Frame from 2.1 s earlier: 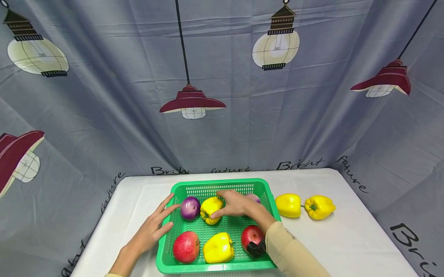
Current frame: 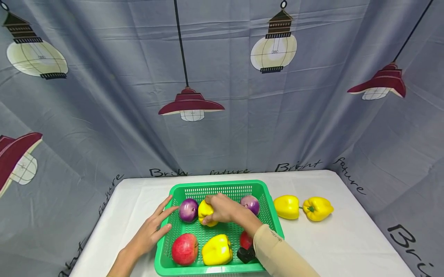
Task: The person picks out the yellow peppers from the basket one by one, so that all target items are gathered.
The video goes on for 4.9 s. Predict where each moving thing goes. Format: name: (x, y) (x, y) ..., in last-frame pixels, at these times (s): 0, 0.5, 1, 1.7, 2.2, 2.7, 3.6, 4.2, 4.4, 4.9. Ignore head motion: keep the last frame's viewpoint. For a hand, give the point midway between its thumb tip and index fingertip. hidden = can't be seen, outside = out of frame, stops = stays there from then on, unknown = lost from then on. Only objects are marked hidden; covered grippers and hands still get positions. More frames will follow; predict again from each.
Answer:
yellow bell pepper: (208, 213) (208, 210) (217, 201) (231, 210) (241, 215) (261, 215) (303, 222) (303, 233) (301, 234) (298, 232)
right hand: (209, 218) (208, 216) (216, 202) (232, 207) (245, 213) (268, 212) (313, 221) (314, 229) (311, 230) (303, 232)

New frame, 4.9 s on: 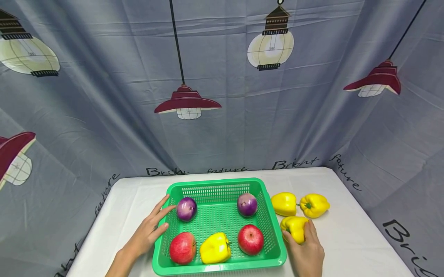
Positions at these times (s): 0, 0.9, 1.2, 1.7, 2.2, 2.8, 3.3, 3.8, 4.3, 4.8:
right hand: (300, 229) (297, 223) (298, 223) (316, 222) (311, 213) (283, 201) (267, 202) (250, 203) (238, 210) (225, 225)

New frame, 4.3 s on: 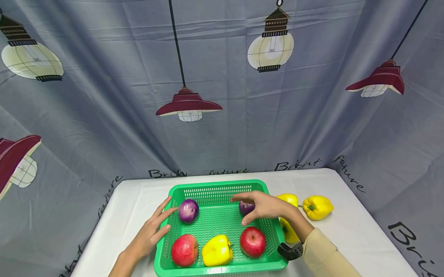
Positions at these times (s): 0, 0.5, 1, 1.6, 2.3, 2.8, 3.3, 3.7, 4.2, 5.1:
yellow bell pepper: (218, 251) (218, 251) (218, 251) (217, 251) (214, 243) (214, 231) (221, 232) (229, 231) (248, 227) (285, 217)
right hand: (239, 212) (227, 227) (218, 241) (213, 250) (212, 246) (212, 232) (221, 231) (228, 229) (250, 221) (291, 211)

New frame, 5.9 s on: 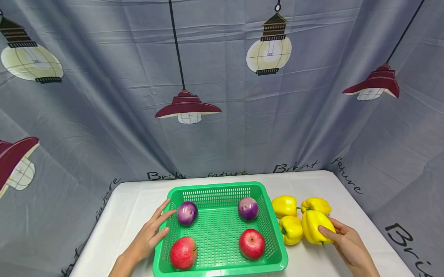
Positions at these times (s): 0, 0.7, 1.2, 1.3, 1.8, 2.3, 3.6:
yellow bell pepper: (318, 228) (326, 231) (332, 234) (329, 231) (326, 230) stops

